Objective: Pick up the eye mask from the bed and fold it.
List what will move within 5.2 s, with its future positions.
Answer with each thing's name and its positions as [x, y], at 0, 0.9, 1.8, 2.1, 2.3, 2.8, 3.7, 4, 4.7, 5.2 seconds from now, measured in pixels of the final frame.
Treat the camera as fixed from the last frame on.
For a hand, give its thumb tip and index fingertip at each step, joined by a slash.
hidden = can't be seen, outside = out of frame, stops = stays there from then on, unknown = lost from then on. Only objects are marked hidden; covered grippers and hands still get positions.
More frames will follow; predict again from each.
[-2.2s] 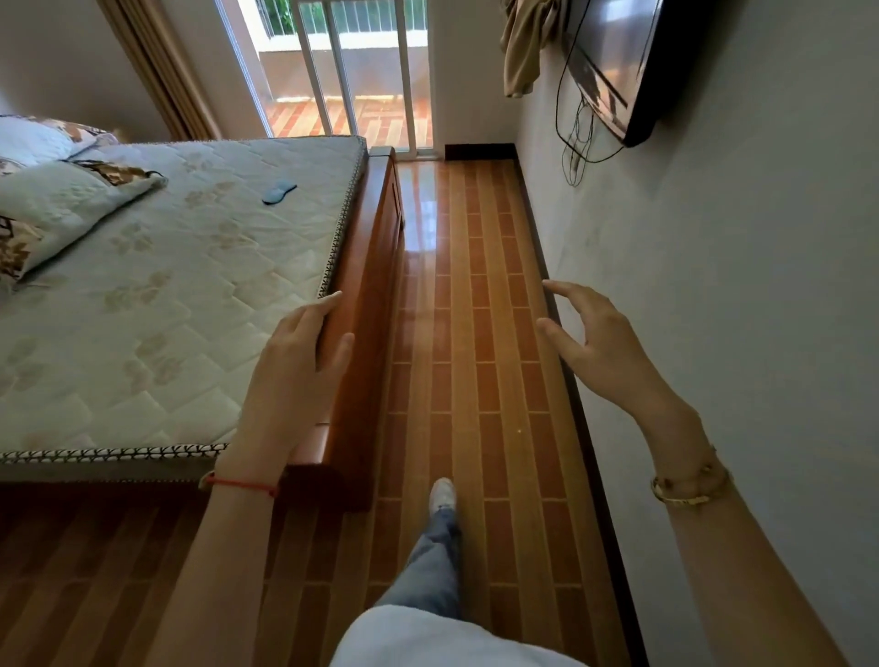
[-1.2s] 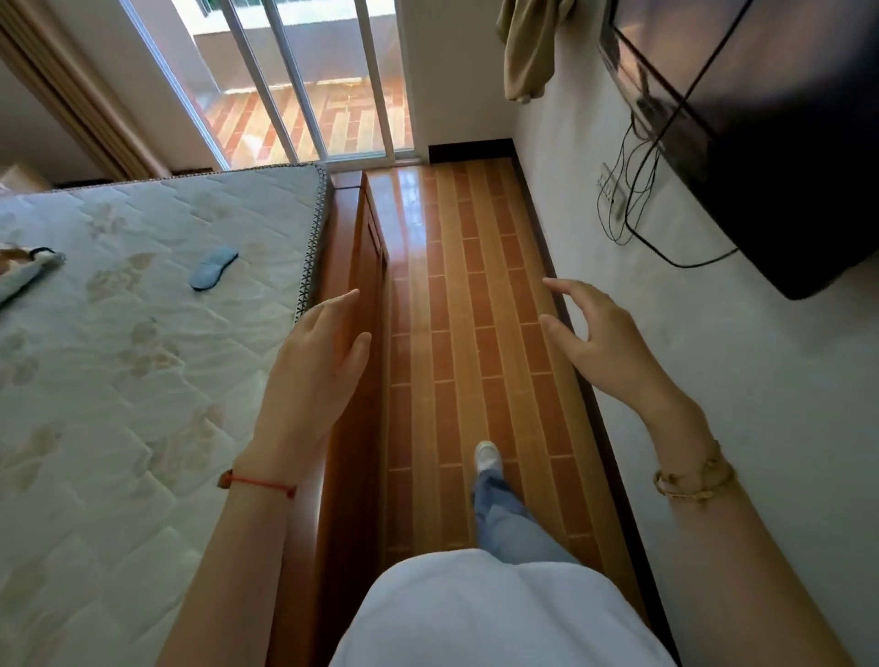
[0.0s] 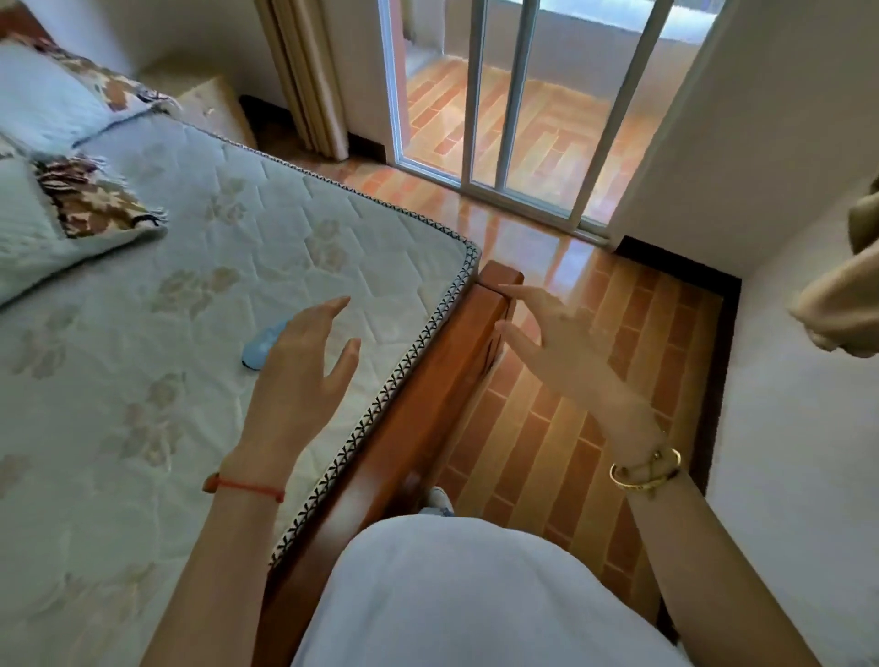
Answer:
blue eye mask with black back: [264, 345] [264, 345] [264, 345] [276, 338] [278, 337] [278, 331] [288, 383] [283, 386] [285, 384] [294, 362]
left hand: [353, 342]/[345, 299] [242, 281]/[211, 260] [261, 345]/[239, 334] [268, 355]/[245, 345] [270, 353]/[247, 345] [288, 345]/[260, 341] [278, 403]/[278, 396] [269, 401]/[272, 408] [265, 399]/[269, 405] [290, 359]/[291, 355]
right hand: [499, 321]/[499, 285] [337, 224]/[328, 212] [291, 309]/[292, 301] [299, 316]/[300, 310] [302, 316]/[301, 312] [288, 305]/[289, 306] [306, 342]/[305, 345] [294, 367]/[281, 353] [312, 364]/[298, 363] [299, 340]/[306, 353]

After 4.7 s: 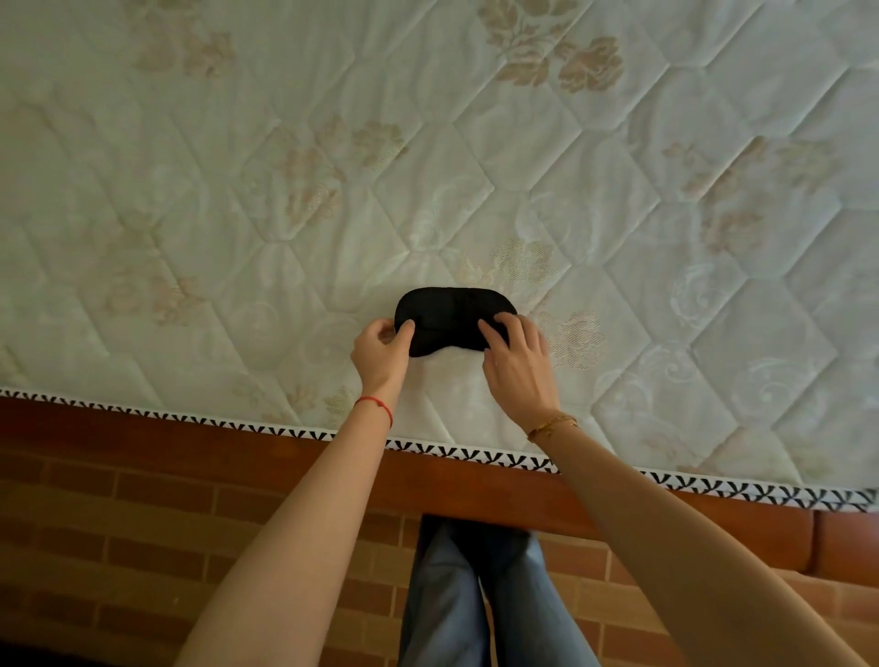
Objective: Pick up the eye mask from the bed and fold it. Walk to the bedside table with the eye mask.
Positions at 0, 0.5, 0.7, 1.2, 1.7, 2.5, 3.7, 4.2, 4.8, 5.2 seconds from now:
blue eye mask with black back: [453, 318] [488, 318] [488, 318] [487, 320] [526, 364] outside hidden hidden hidden hidden
left hand: [408, 320]/[406, 329] [479, 327]/[490, 318] [478, 337]/[489, 318] [469, 333]/[459, 322] [497, 393]/[479, 363] outside unknown
right hand: [496, 349]/[490, 322] [524, 311]/[508, 330] [516, 324]/[523, 322] [516, 329]/[519, 324] [561, 383]/[562, 362] outside unknown

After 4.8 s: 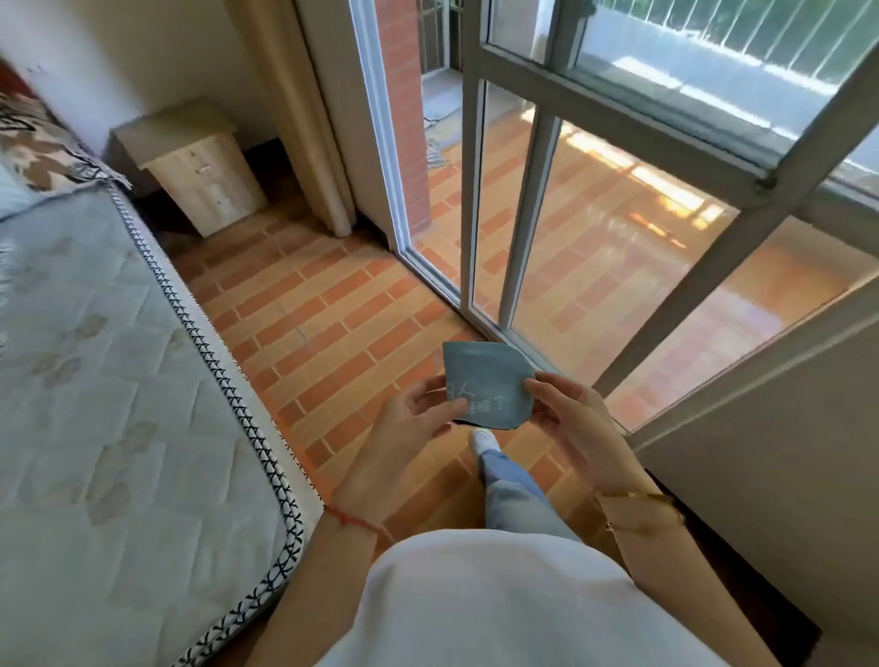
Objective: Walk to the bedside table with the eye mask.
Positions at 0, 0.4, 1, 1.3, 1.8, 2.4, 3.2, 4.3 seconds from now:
blue eye mask with black back: [488, 384] [439, 238] [343, 161] [276, 111] [231, 58] [210, 3] outside outside
left hand: [466, 401]/[460, 382] [427, 253]/[419, 241] [337, 175]/[329, 168] [270, 120]/[263, 117] [223, 62]/[220, 65] [207, 9]/[200, 6] outside outside
right hand: [525, 384]/[516, 378] [466, 229]/[455, 227] [362, 152]/[354, 152] [295, 103]/[287, 103] [248, 51]/[244, 54] outside outside outside

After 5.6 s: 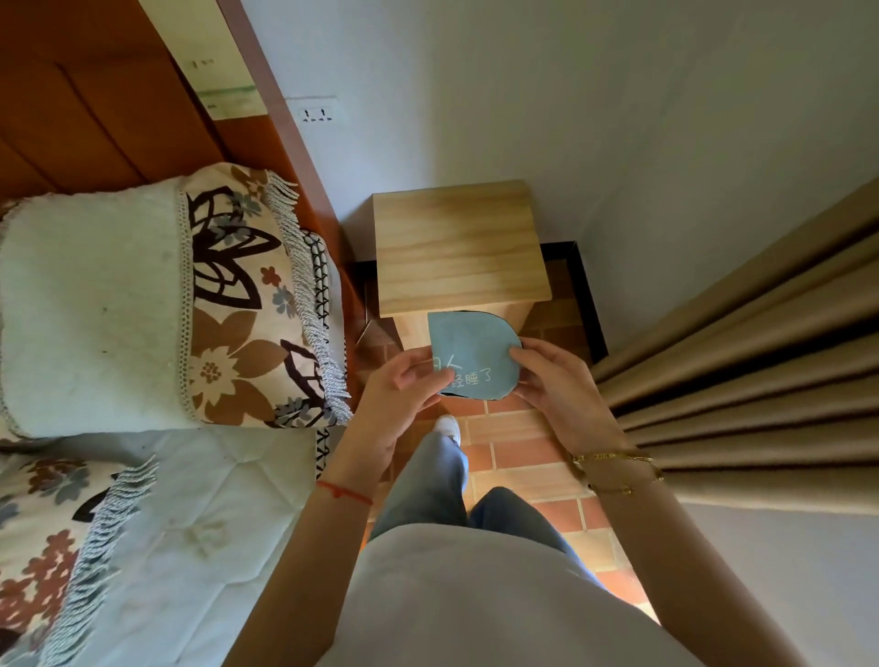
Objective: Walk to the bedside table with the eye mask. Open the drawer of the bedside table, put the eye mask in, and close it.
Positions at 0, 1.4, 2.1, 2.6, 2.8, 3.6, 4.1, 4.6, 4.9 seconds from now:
blue eye mask with black back: [474, 355] [485, 357] [498, 357] [495, 364] [492, 367] [485, 369] [473, 351] [463, 339] [460, 345]
wooden drawer with lock and metal handle: [416, 327] [416, 327] [460, 320] [465, 344] [464, 357] [466, 370] stops
left hand: [453, 373]/[447, 352] [467, 353]/[471, 348] [460, 329]/[465, 328] [468, 356]/[471, 355] [472, 366]/[474, 363] [473, 371]/[481, 378] [461, 350]/[460, 348] [454, 343]/[451, 342] [452, 349]/[447, 347]
right hand: [511, 350]/[500, 344] [502, 353]/[498, 352] [514, 354]/[510, 351] [510, 361]/[505, 357] [507, 363]/[503, 360] [501, 364]/[497, 361] [488, 343]/[483, 341] [474, 337]/[478, 329] [473, 343]/[473, 338]

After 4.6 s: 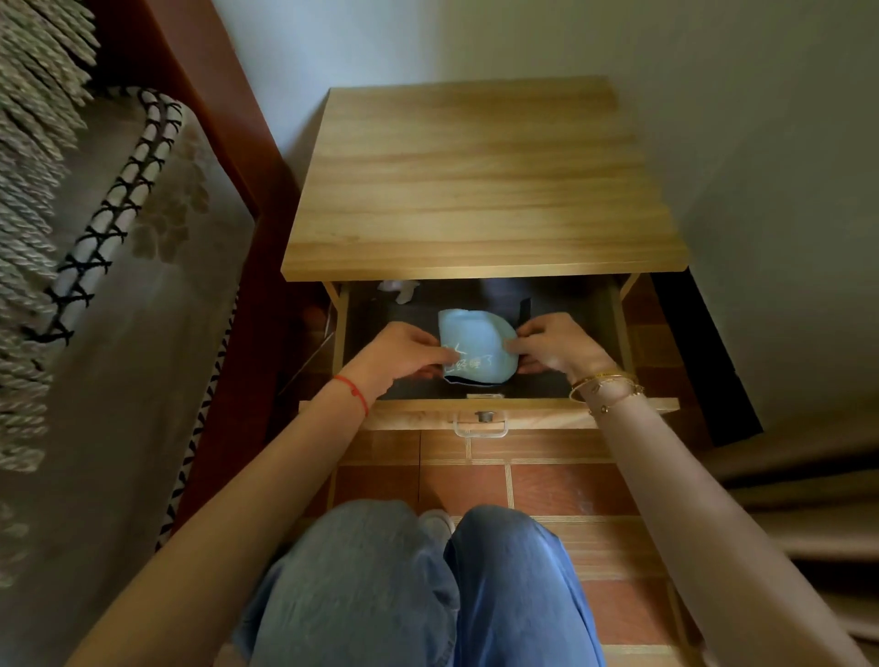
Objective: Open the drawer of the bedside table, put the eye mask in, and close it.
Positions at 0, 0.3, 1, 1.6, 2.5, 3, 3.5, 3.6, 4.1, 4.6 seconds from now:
blue eye mask with black back: [477, 345] [470, 361] [478, 373] [488, 390] [488, 390] hidden hidden hidden hidden hidden
wooden drawer with lock and metal handle: [481, 417] [481, 417] [481, 417] [481, 417] [485, 416] [483, 369] [476, 328] [477, 323] [477, 312] [475, 314]
left hand: [458, 356]/[451, 356] [452, 373]/[443, 369] [453, 382]/[444, 384] [406, 415]/[410, 408] [395, 398]/[406, 398] [402, 346]/[412, 345] [400, 300]/[410, 305] [400, 295]/[411, 301] [404, 291]/[415, 293] [413, 307]/[417, 307]
right hand: [503, 347]/[511, 335] [499, 366]/[500, 357] [508, 375]/[519, 360] [561, 385]/[556, 392] [561, 392]/[551, 393] [554, 336]/[544, 340] [542, 290]/[534, 300] [542, 287]/[532, 296] [535, 283]/[525, 288] [528, 313]/[532, 306]

